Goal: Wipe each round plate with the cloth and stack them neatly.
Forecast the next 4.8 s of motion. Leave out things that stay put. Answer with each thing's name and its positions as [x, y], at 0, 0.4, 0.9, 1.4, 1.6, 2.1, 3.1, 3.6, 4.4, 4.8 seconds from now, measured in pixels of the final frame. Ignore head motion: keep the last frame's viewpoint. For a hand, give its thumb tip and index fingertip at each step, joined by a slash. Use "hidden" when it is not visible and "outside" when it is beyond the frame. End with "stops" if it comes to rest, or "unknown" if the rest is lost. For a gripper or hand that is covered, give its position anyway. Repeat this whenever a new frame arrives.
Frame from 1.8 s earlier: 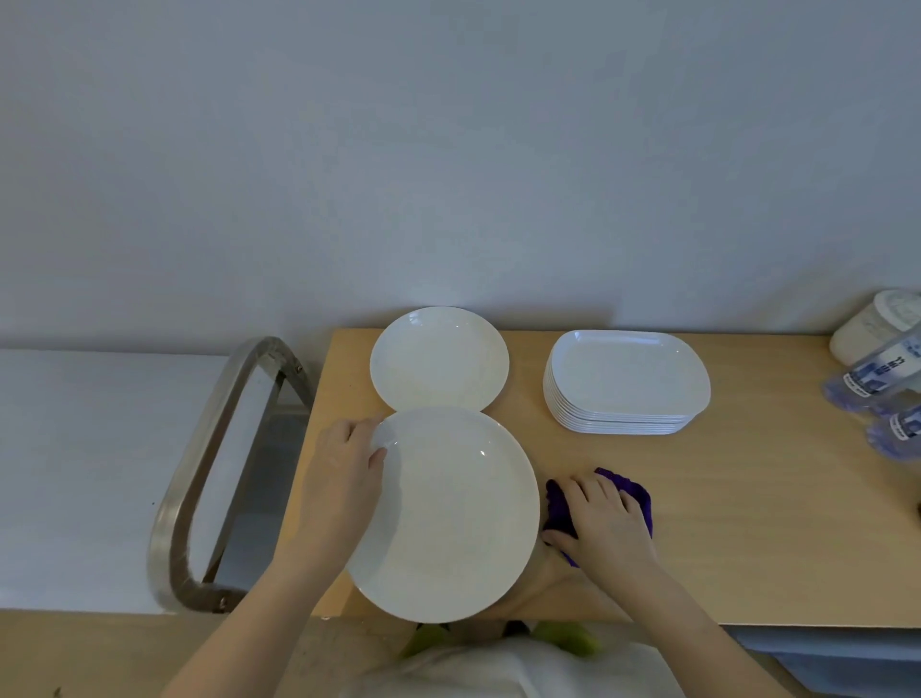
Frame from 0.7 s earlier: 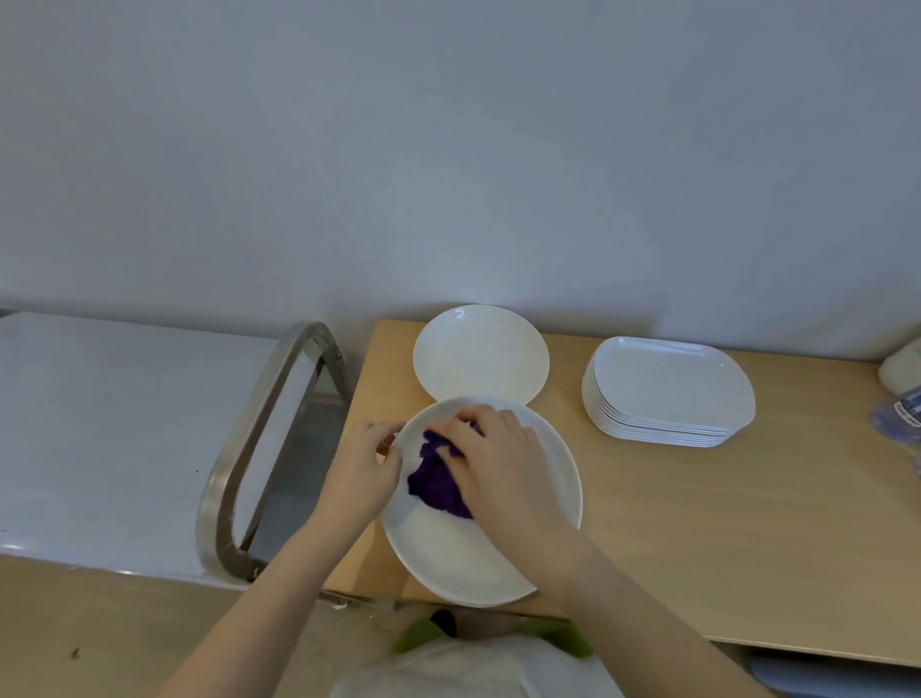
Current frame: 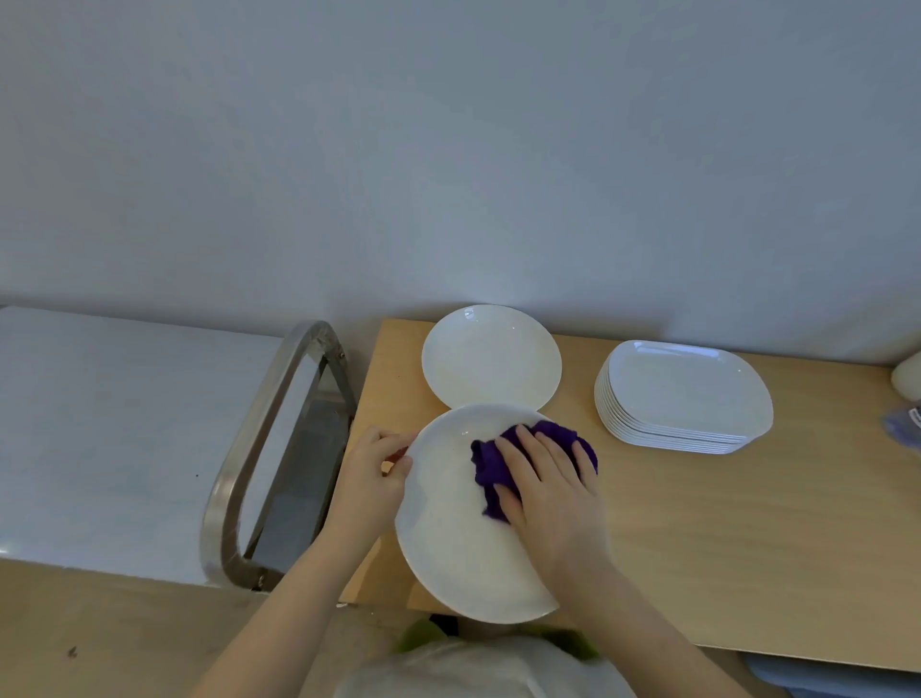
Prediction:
purple cloth: [525, 463] [451, 443] [470, 549] [534, 452] [480, 436] [544, 452] [555, 496] [549, 450] [625, 507] [629, 506]
left hand: [413, 448]/[424, 430] [395, 454]/[422, 436] [423, 441]/[443, 430] [420, 440]/[446, 439] [421, 443]/[453, 432] [418, 440]/[444, 437] [414, 440]/[437, 429] [416, 439]/[420, 439] [422, 433]/[411, 430] [421, 439]/[415, 448]
right hand: [505, 484]/[507, 449] [424, 461]/[423, 427] [452, 581]/[418, 548] [507, 482]/[496, 447] [455, 469]/[442, 436] [518, 481]/[518, 458] [528, 543]/[523, 509] [517, 480]/[521, 456] [627, 490]/[629, 490] [604, 441]/[599, 430]

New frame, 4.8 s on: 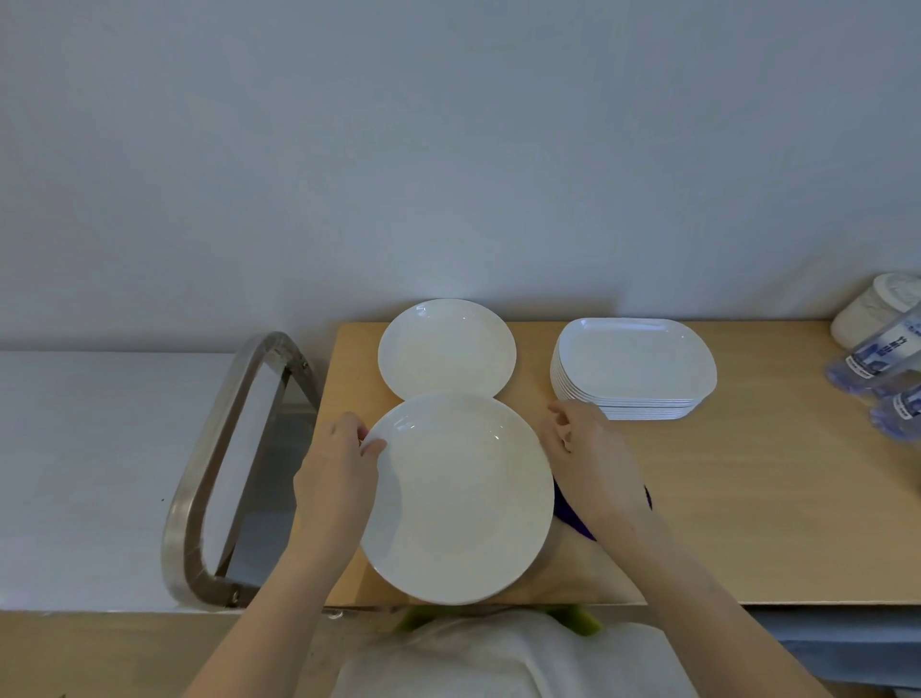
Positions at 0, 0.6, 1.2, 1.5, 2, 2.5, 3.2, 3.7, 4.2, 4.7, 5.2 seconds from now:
purple cloth: [576, 512] [576, 512] [576, 512] [576, 512] [576, 512] [576, 512] [576, 512] [576, 512] [576, 512] [576, 512] [624, 490]
round white plate: [456, 498] [453, 493] [430, 390] [442, 342] [448, 349] [446, 357] [446, 358] [446, 354] stops
left hand: [375, 435]/[368, 444] [372, 416]/[370, 428] [338, 343]/[337, 354] [359, 311]/[357, 321] [380, 322]/[390, 329] [380, 338]/[385, 343] [384, 354]/[383, 339] [388, 356]/[385, 326] [405, 445]/[421, 409] [405, 540]/[415, 482] [387, 516]/[387, 471]
right hand: [549, 417]/[547, 408] [511, 481]/[505, 441] [492, 376]/[491, 335] [503, 337]/[507, 305] [507, 348]/[507, 325] [498, 352]/[506, 325] [478, 358]/[501, 325] [477, 344]/[498, 324] [477, 462]/[478, 429] [535, 505]/[532, 468] [564, 499]/[574, 450]

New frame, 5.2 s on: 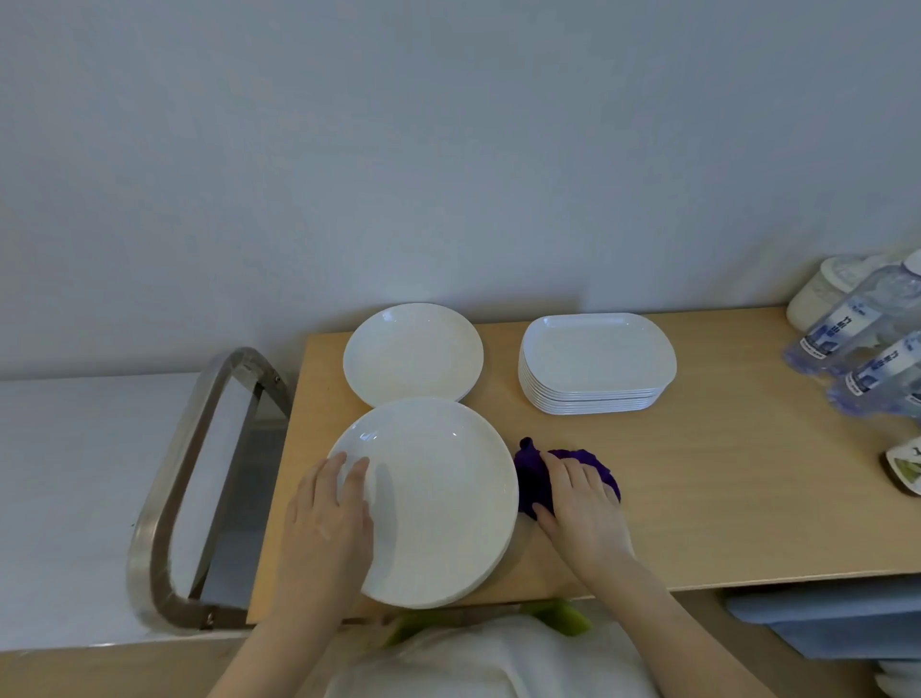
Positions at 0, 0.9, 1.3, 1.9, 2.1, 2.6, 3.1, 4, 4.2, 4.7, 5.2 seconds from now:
purple cloth: [564, 478] [441, 423] [412, 474] [442, 470] [438, 462] [403, 445] [364, 440] [459, 496] [439, 452] [374, 503] [391, 518]
left hand: [355, 523]/[353, 478] [336, 472]/[328, 440] [338, 475]/[338, 444] [337, 472]/[339, 443] [334, 473]/[336, 444] [333, 463]/[339, 442] [326, 463]/[344, 457] [328, 460]/[343, 438] [328, 461]/[341, 437] [326, 468]/[354, 445] [335, 461]/[350, 438]
right hand: [533, 495]/[542, 446] [451, 395]/[446, 388] [418, 478]/[421, 444] [491, 462]/[500, 431] [501, 435]/[496, 418] [395, 461]/[401, 424] [344, 465]/[346, 429] [455, 532]/[438, 493] [438, 464]/[430, 432] [349, 495]/[366, 470] [379, 463]/[385, 476]

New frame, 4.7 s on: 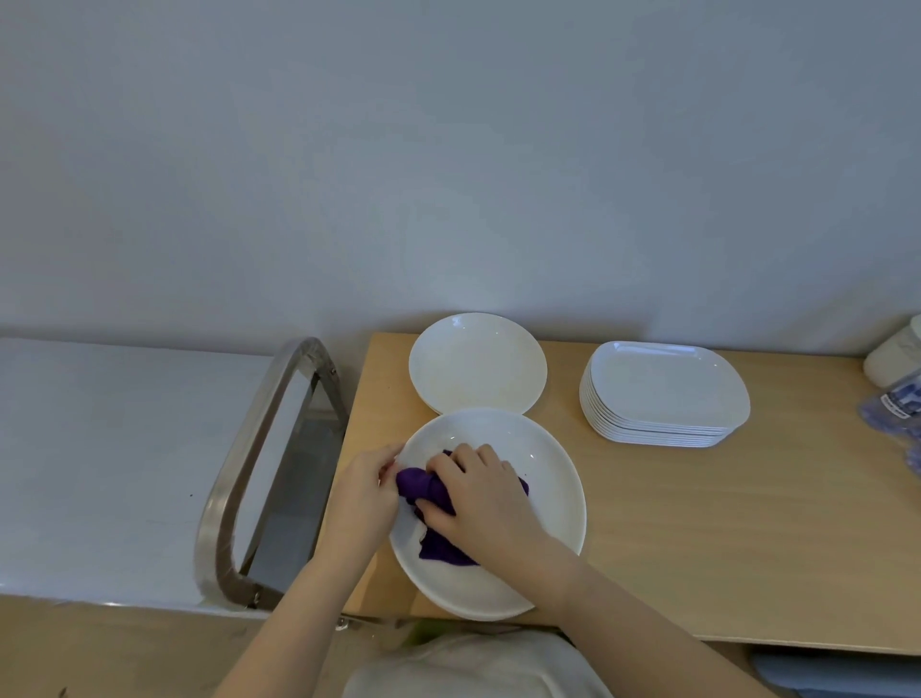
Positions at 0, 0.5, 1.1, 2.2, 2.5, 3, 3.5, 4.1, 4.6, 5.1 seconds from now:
purple cloth: [449, 508] [468, 526] [455, 524] [498, 528] [486, 483] [492, 469] [498, 509] [495, 548] [590, 475] [613, 513]
left hand: [395, 466]/[426, 447] [405, 461]/[420, 439] [400, 461]/[413, 437] [406, 459]/[420, 437] [402, 461]/[419, 439] [403, 460]/[418, 437] [402, 460]/[415, 442] [395, 460]/[411, 441] stops
right hand: [419, 496]/[434, 474] [452, 469]/[454, 482] [445, 464]/[447, 477] [474, 540]/[460, 502] [461, 469]/[460, 439] [472, 461]/[463, 430] [472, 498]/[463, 468] [483, 569]/[456, 528] [614, 453]/[592, 404] [627, 504]/[610, 465]

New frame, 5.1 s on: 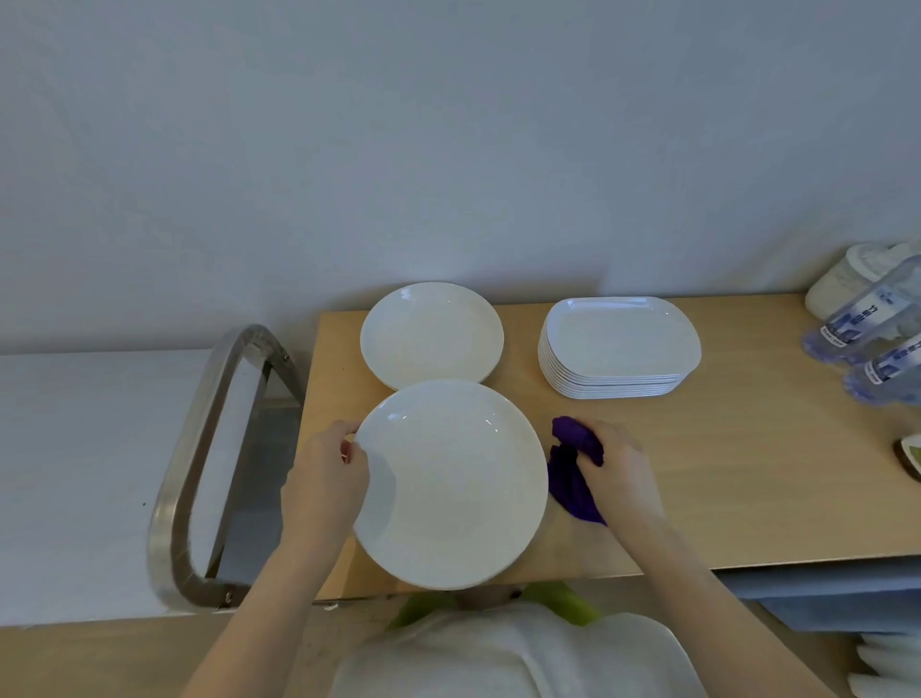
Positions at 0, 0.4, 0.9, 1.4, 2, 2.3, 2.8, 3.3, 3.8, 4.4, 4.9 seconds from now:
purple cloth: [576, 469] [575, 489] stops
round white plate: [449, 484] [448, 484] [448, 484] [446, 482] [449, 454] [433, 372] [431, 321] [429, 334] stops
left hand: [352, 437]/[363, 419] [367, 451]/[353, 428] [360, 449]/[355, 421] [354, 442]/[354, 425] [360, 404]/[367, 387] [341, 353]/[338, 340] [358, 320]/[359, 323] [364, 327]/[366, 320] [375, 337]/[366, 326] [371, 346]/[367, 333] [367, 341]/[359, 320]
right hand: [588, 459]/[571, 423] [555, 428]/[554, 409] [530, 450]/[533, 431] [531, 455]/[530, 427] [542, 428]/[541, 402] [501, 356]/[511, 309] [474, 310]/[484, 276] [467, 323]/[474, 299] [475, 333]/[480, 308] [469, 342]/[489, 305] [477, 317]/[479, 301]

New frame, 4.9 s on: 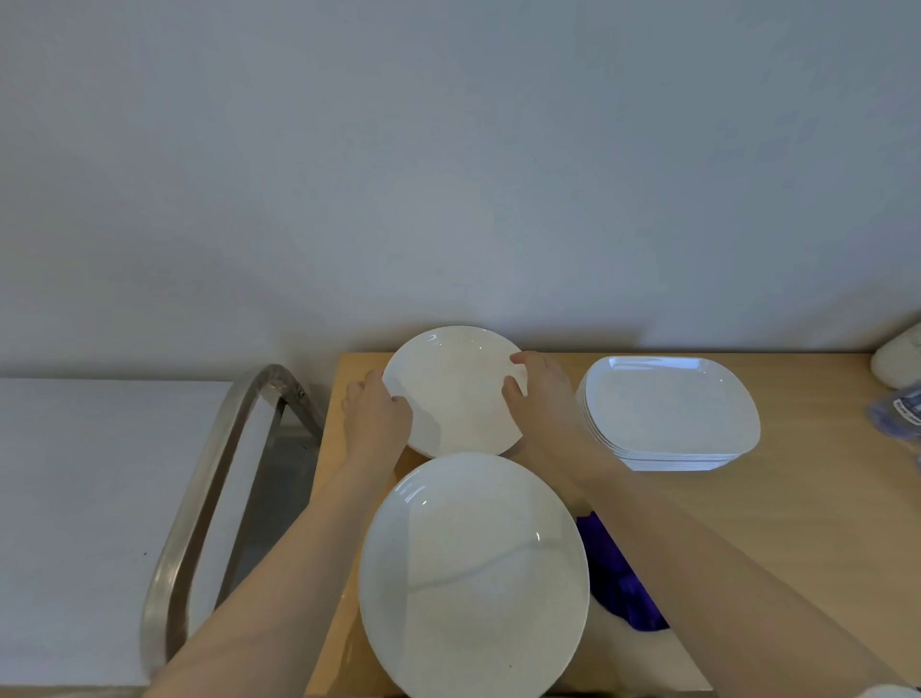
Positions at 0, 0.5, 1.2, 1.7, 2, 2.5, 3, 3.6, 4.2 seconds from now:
purple cloth: [619, 579] [619, 579] [631, 556] [477, 493] [473, 510] [455, 599] [517, 549] [437, 501] [513, 570]
left hand: [390, 397]/[381, 371] [393, 451]/[404, 434] [377, 519]/[377, 502] [376, 532]/[383, 506] [361, 542]/[391, 506] [383, 519]/[388, 495] [377, 522]/[387, 497] [380, 522]/[392, 501] [381, 521]/[383, 494]
right hand: [510, 376]/[512, 355] [594, 480]/[585, 460] [641, 531]/[643, 484] [474, 505]/[475, 432] [407, 516]/[427, 452] [414, 695]/[387, 604] [517, 597]/[495, 538] [433, 533]/[416, 487] [474, 612]/[473, 546]

